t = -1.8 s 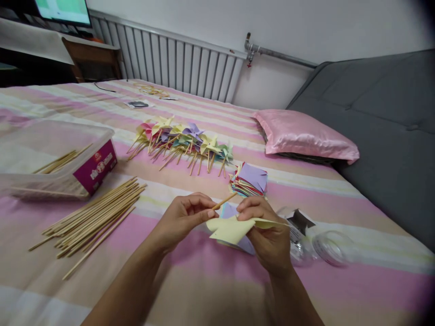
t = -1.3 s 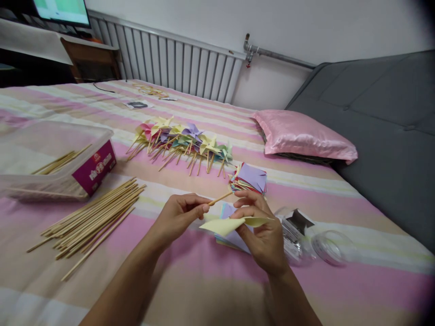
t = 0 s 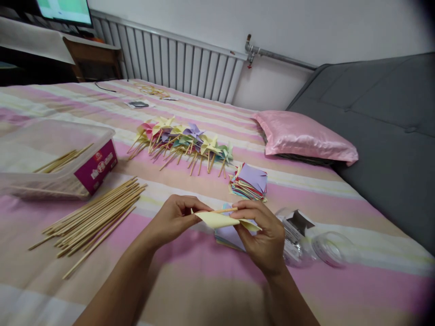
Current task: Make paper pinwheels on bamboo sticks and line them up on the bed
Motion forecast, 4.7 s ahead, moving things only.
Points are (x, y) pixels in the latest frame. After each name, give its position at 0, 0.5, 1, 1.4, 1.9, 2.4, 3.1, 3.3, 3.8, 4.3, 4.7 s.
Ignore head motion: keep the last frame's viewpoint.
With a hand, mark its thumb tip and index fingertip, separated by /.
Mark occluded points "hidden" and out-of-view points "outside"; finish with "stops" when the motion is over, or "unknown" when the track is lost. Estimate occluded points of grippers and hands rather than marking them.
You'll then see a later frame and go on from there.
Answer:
yellow paper pinwheel head: (227, 221) (227, 221) (228, 221) (228, 223) (227, 224) (227, 223) (229, 218) (231, 215) (246, 202) (247, 203) (240, 189)
left hand: (211, 218)/(214, 213) (210, 218)/(215, 214) (209, 218)/(214, 214) (210, 220)/(214, 216) (211, 219)/(213, 217) (210, 220)/(214, 217) (211, 222)/(218, 220) (215, 221)/(217, 225) (211, 216)/(214, 224) (212, 217)/(215, 226) (213, 210)/(212, 219)
right hand: (234, 219)/(231, 217) (234, 219)/(232, 218) (234, 220)/(232, 218) (234, 220)/(232, 219) (234, 221)/(232, 221) (235, 220)/(233, 220) (238, 216)/(243, 213) (236, 214)/(246, 204) (247, 205)/(255, 189) (246, 205)/(251, 190) (258, 199)/(273, 183)

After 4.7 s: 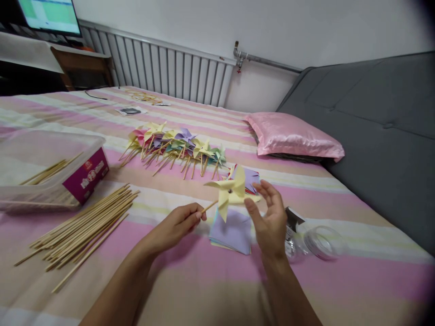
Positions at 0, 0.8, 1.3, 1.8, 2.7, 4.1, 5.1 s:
yellow paper pinwheel head: (230, 191) (225, 185) (226, 187) (226, 187) (223, 182) (228, 184) (235, 191)
left hand: (204, 213)/(204, 222) (214, 222)/(213, 227) (214, 223)/(213, 228) (214, 222)/(213, 229) (213, 220)/(208, 225) (213, 226)/(207, 230) (213, 225)/(209, 230)
right hand: (247, 199)/(261, 183) (229, 206)/(227, 210) (244, 198)/(241, 202) (257, 194)/(253, 189) (232, 206)/(233, 205) (230, 207)/(235, 193) (235, 205)/(236, 200)

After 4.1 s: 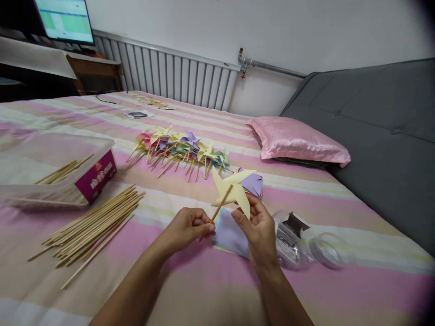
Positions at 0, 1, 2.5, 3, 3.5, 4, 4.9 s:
yellow paper pinwheel head: (232, 187) (239, 194) (239, 201) (241, 204) (240, 204) (240, 204) (244, 202)
bamboo stick: (217, 211) (220, 213) (216, 222) stops
left hand: (217, 228)/(211, 232) (217, 228)/(213, 232) (216, 227)/(218, 236) (217, 229)/(218, 240) stops
right hand: (235, 210)/(240, 196) (239, 208)/(241, 203) (241, 205)/(241, 197) (241, 207)/(241, 200) (240, 207)/(241, 202) (241, 207)/(241, 201) (245, 204)/(246, 199)

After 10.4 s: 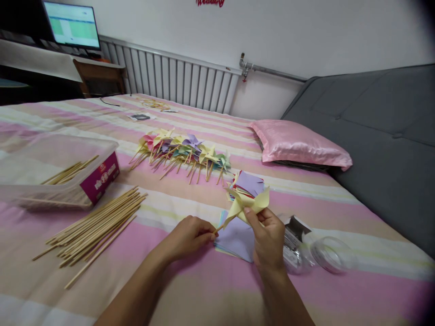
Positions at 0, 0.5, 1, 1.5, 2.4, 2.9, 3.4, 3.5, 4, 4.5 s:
yellow paper pinwheel head: (245, 205) (245, 205) (241, 200) (235, 190) (237, 188) (238, 191) (239, 192) (241, 193) (239, 192) (236, 190)
bamboo stick: (222, 226) (222, 226) (219, 223) (217, 218) (218, 217) (219, 219) (220, 218) (221, 217) (221, 214) (220, 213)
left hand: (216, 237)/(217, 247) (216, 237)/(217, 246) (214, 233)/(216, 241) (214, 228)/(217, 235) (215, 228)/(216, 237) (214, 230)/(216, 240) (213, 229)/(212, 241) (214, 229)/(212, 241) (214, 228)/(216, 239) (215, 227)/(216, 239)
right hand: (246, 208)/(246, 203) (245, 208)/(246, 202) (251, 205)/(250, 198) (249, 203)/(248, 201) (228, 211)/(224, 216) (227, 214)/(225, 220) (230, 211)/(223, 220) (230, 212)/(225, 219) (235, 211)/(234, 217) (247, 206)/(246, 212)

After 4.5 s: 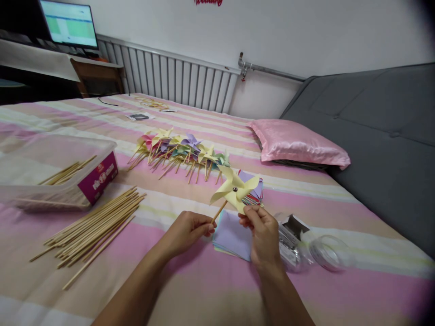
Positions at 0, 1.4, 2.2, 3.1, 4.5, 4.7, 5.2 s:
yellow paper pinwheel head: (235, 189) (243, 203) (244, 204) (210, 181) (154, 279) (157, 280) (166, 275)
bamboo stick: (219, 213) (223, 222) (223, 223) (205, 202) outside outside outside
left hand: (213, 227)/(214, 238) (214, 236)/(214, 249) (213, 236)/(211, 249) (208, 218)/(209, 220) outside outside outside
right hand: (245, 205)/(244, 211) (246, 206)/(245, 198) (245, 206)/(244, 200) (231, 226)/(231, 221) outside outside outside

